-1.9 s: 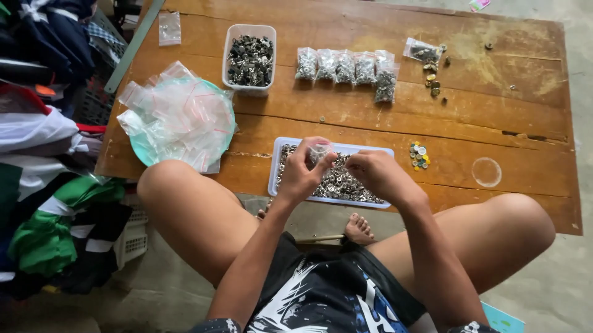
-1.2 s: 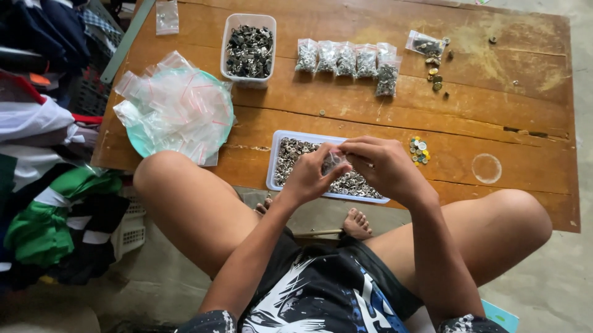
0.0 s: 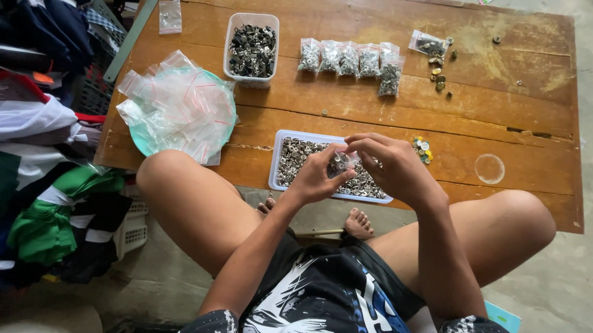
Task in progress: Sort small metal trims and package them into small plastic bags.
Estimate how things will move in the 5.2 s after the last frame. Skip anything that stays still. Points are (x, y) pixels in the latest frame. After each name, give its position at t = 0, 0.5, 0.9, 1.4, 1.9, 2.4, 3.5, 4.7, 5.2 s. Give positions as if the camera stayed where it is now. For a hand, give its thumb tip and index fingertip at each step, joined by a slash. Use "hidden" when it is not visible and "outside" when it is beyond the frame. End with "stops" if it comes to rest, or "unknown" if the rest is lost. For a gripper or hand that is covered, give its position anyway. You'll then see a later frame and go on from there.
small zip bag filled with metal trims: (342, 164) (343, 162) (339, 161) (338, 158) (343, 159) (345, 158) (342, 159) (340, 157) (380, 83)
left hand: (356, 173)/(354, 152) (356, 173)/(355, 153) (353, 168)/(350, 157) (352, 162)/(351, 157) (352, 163)/(354, 156) (352, 166)/(355, 149) (351, 176)/(354, 160) (356, 172)/(355, 154) (338, 152)/(332, 131)
right hand: (360, 154)/(345, 151) (360, 152)/(338, 141) (358, 162)/(350, 154) (358, 163)/(354, 154) (359, 161)/(361, 155) (358, 159)/(350, 151) (357, 159)/(351, 152) (350, 158)/(349, 155) (388, 84)/(391, 73)

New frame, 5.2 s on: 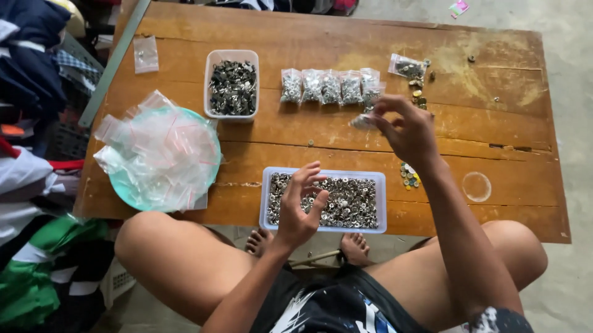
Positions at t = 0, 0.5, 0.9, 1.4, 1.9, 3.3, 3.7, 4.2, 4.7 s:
small zip bag filled with metal trims: (364, 121) (353, 108) (359, 105) stops
small clear zip bag: hidden hidden hidden hidden (189, 137) (346, 176) (343, 204) (338, 193) (336, 189)
left hand: (327, 191)/(319, 170) (331, 196)/(329, 182) (325, 191)/(328, 186) (236, 161)/(230, 149) (203, 143)/(198, 133) (351, 197)/(352, 188) (335, 192)/(349, 173) (330, 194)/(324, 179) (314, 180)/(316, 175)
right hand: (372, 117)/(374, 107) (356, 93)/(351, 91) (364, 119)/(356, 106) (350, 204)/(349, 198) (348, 205)/(343, 201) (355, 172)/(340, 169) (352, 200)/(349, 211) (362, 189)/(356, 200) (359, 188)/(356, 194)

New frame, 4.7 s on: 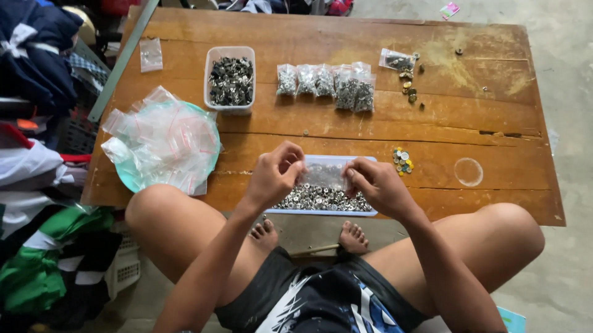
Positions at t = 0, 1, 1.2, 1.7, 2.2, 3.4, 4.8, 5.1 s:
left hand: (303, 167)/(304, 162) (318, 179)/(328, 179) (323, 181)/(329, 176) (329, 189)/(329, 182) (345, 196)/(340, 175) (341, 191)/(338, 170) (326, 189)/(325, 160) (325, 187)/(320, 163)
right hand: (345, 172)/(342, 178) (333, 175)/(334, 178) (331, 173)/(333, 177) (325, 176)/(329, 184) (334, 173)/(333, 171) (326, 182)/(329, 177) (328, 190)/(338, 190) (334, 189)/(332, 183)

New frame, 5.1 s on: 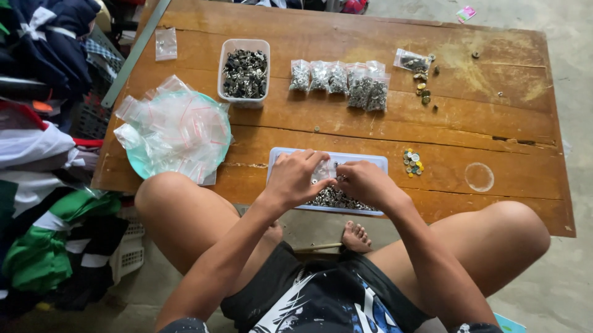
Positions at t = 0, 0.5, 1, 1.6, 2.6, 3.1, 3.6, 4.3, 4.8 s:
small clear zip bag: (323, 171) (317, 174) (325, 171) (325, 176) (312, 154) (322, 166) (325, 173) (333, 184) (331, 180)
left hand: (331, 183)/(328, 159) (327, 183)/(323, 160) (333, 182)/(330, 159) (338, 183)/(334, 163) (327, 159)/(324, 129) (335, 177)/(330, 148) (336, 185)/(333, 158) (343, 194)/(346, 170) (342, 190)/(341, 168)
right hand: (340, 186)/(338, 180) (349, 180)/(345, 172) (343, 183)/(339, 177) (339, 173)/(335, 162) (327, 179)/(316, 171) (338, 180)/(345, 179) (347, 180)/(342, 176) (353, 183)/(344, 176) (352, 181)/(342, 171)

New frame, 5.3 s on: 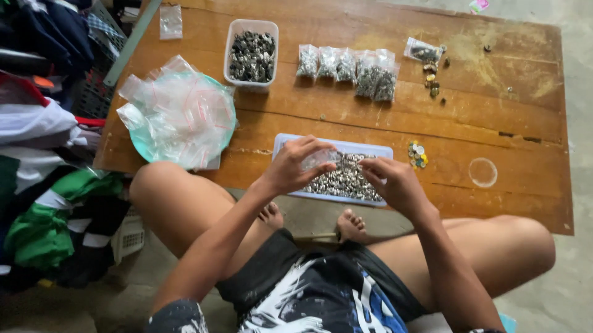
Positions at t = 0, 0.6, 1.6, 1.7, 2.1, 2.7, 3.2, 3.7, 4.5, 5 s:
small clear zip bag: (318, 160) (297, 155) (285, 156) (281, 153) (285, 157) (305, 163) (309, 166) (311, 164) (321, 164) (327, 170)
left hand: (334, 169)/(336, 149) (312, 159)/(309, 142) (302, 158)/(295, 138) (295, 153)/(287, 133) (305, 160)/(292, 137) (321, 171)/(316, 148) (325, 175)/(318, 152) (324, 173)/(325, 151) (336, 178)/(331, 143) (341, 183)/(339, 154)
right hand: (365, 173)/(358, 164) (336, 193)/(330, 161) (292, 189)/(296, 170) (285, 192)/(289, 163) (308, 184)/(306, 171) (364, 167)/(353, 166) outside/(362, 321) (344, 188)/(340, 186) (350, 175)/(354, 172) (355, 171)/(350, 166)

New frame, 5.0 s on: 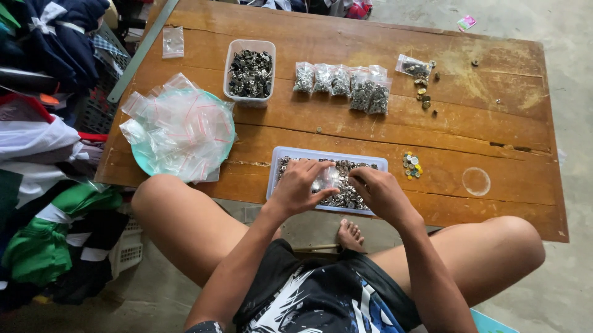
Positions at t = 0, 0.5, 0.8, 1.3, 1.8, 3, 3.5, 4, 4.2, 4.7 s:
left hand: (339, 192)/(336, 164) (338, 193)/(340, 167) (338, 192)/(339, 166) (337, 184)/(332, 161) (338, 185)/(333, 161) (337, 185)/(334, 164) (338, 182)/(332, 159) (334, 179)/(326, 155) (336, 181)/(328, 157) (339, 186)/(333, 160)
right hand: (352, 181)/(347, 176) (345, 184)/(337, 179) (345, 181)/(336, 176) (348, 182)/(347, 166) (349, 178)/(346, 176) (351, 169)/(346, 166) (345, 175)/(339, 166) (337, 178)/(331, 176) (347, 175)/(343, 165) (352, 175)/(348, 168)

